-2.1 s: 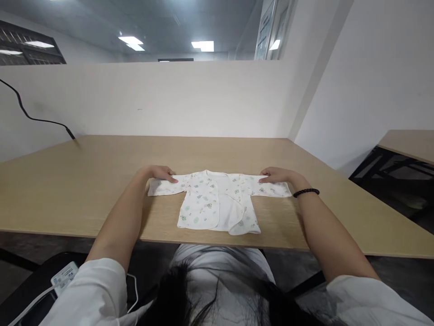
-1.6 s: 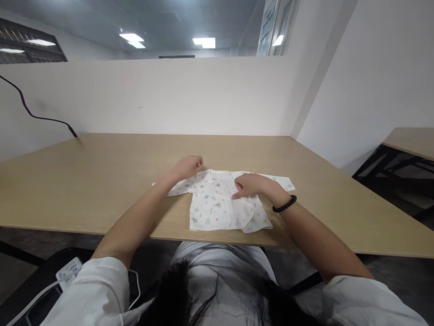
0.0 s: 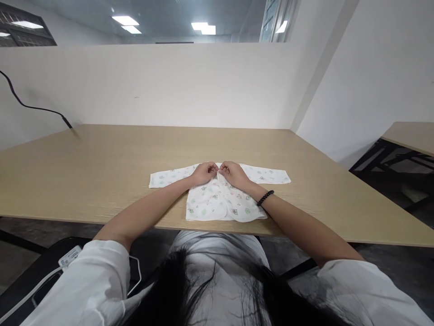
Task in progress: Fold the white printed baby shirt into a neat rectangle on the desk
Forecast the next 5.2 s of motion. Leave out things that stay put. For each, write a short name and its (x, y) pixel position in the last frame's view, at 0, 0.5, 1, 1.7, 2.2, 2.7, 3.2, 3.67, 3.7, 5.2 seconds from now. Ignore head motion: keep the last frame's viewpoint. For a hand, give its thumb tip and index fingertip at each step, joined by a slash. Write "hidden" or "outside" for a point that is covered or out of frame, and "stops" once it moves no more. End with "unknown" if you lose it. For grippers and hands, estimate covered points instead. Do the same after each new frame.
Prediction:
left hand: (216, 174)/(218, 174) (218, 173)/(218, 174) (216, 175)/(217, 173) (214, 178)/(214, 177) (220, 185)/(218, 185) (223, 185)/(219, 186) (223, 184)/(219, 185) (221, 183)/(218, 184) (221, 183)/(218, 184) (216, 191)/(212, 192)
right hand: (220, 172)/(220, 173) (221, 172)/(221, 176) (221, 173)/(221, 177) (217, 186)/(223, 183) (227, 183)/(225, 184) (228, 182)/(227, 181) (224, 181)/(226, 183) (225, 182)/(225, 183) (225, 182)/(225, 183) (222, 200)/(235, 193)

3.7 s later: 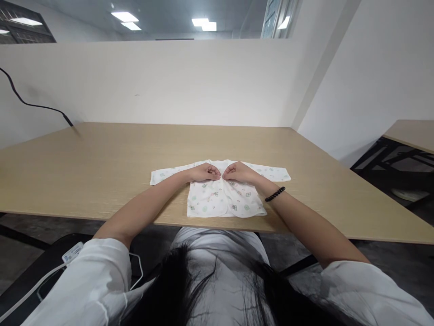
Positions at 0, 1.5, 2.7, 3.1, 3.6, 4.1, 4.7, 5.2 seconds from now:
white printed baby shirt: (223, 190) (223, 191) (225, 192) (224, 192) (224, 191) (223, 190) (222, 191) (220, 156)
left hand: (222, 181)/(219, 182) (217, 189)/(213, 189) (227, 194)/(221, 193) (223, 191)/(215, 190) (222, 194)/(218, 193) (217, 176)/(204, 177) (175, 175)/(175, 173) (169, 155)/(166, 154)
right hand: (226, 180)/(226, 181) (223, 197)/(236, 190) (231, 194)/(230, 195) (231, 195)/(230, 194) (230, 194)/(230, 192) (230, 182)/(233, 177) (271, 176)/(273, 174) (283, 155)/(281, 155)

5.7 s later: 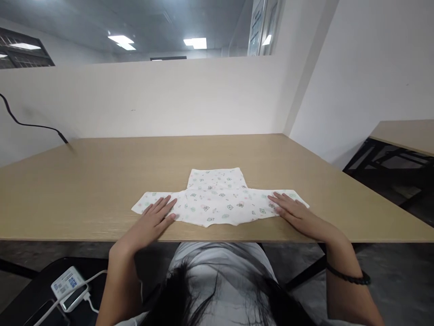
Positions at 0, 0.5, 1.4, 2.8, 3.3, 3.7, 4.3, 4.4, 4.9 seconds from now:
white printed baby shirt: (218, 197) (219, 198) (216, 197) (217, 199) (218, 220) (219, 222) (217, 201) stops
left hand: (174, 215)/(175, 201) (147, 207)/(143, 209) (171, 197)/(170, 181) (196, 242)/(201, 220) (177, 237)/(193, 235) (177, 227)/(186, 224) (185, 205)/(187, 204) (185, 205)/(188, 203) (206, 216)/(200, 193)
right hand: (276, 209)/(268, 199) (300, 194)/(303, 197) (239, 212)/(236, 200) (243, 226)/(245, 202) (266, 239)/(247, 218) (259, 222)/(252, 221) (248, 203)/(244, 198) (248, 202)/(243, 197) (236, 206)/(237, 191)

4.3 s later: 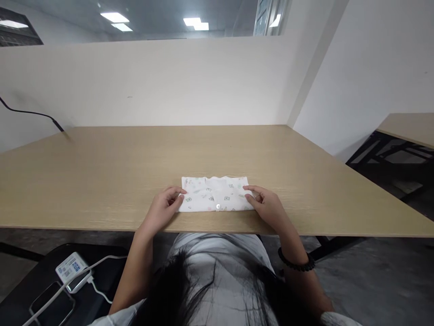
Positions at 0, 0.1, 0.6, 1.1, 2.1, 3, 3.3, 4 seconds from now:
white printed baby shirt: (216, 194) (215, 194) (216, 193) (217, 193) (220, 213) (222, 272) (223, 278) (215, 273)
left hand: (184, 197)/(186, 196) (183, 197)/(186, 195) (204, 209)/(198, 186) (211, 226)/(199, 195) (182, 234)/(193, 232) (191, 268)/(205, 272) (213, 268)/(224, 266) (223, 249)/(217, 261)
right hand: (248, 196)/(244, 191) (247, 195)/(243, 189) (235, 199)/(237, 183) (242, 203)/(245, 189) (256, 227)/(252, 225) (256, 270)/(250, 278) (234, 267)/(224, 267) (229, 262)/(227, 267)

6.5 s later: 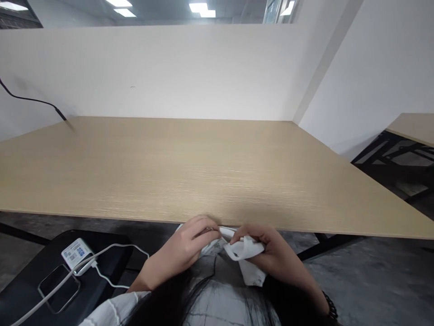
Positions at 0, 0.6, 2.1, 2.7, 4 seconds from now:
white printed baby shirt: (237, 251) (236, 248) (226, 263) (235, 263) (272, 239)
left hand: (207, 237)/(222, 240) (216, 245)/(223, 243) (224, 268)/(216, 266) (210, 290)/(225, 286) (242, 241)/(252, 207)
right hand: (235, 254)/(232, 251) (236, 231)/(238, 240) (235, 295)/(223, 305) (281, 255)/(259, 239) (288, 190)/(282, 193)

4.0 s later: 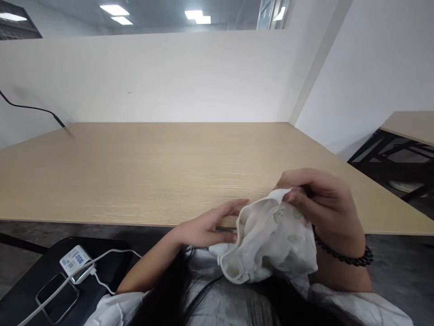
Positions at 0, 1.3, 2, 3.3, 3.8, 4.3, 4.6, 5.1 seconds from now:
white printed baby shirt: (268, 239) (218, 180) stops
left hand: (239, 242)/(249, 208) (179, 166)/(171, 163) (211, 167)/(211, 168) (212, 165)/(210, 164) stops
right hand: (280, 191)/(276, 194) (249, 154)/(251, 156) (217, 169)/(218, 168) (219, 167)/(218, 168) (216, 165)/(214, 168) (215, 165)/(215, 163) (214, 163)/(217, 164) (215, 167)/(216, 167)

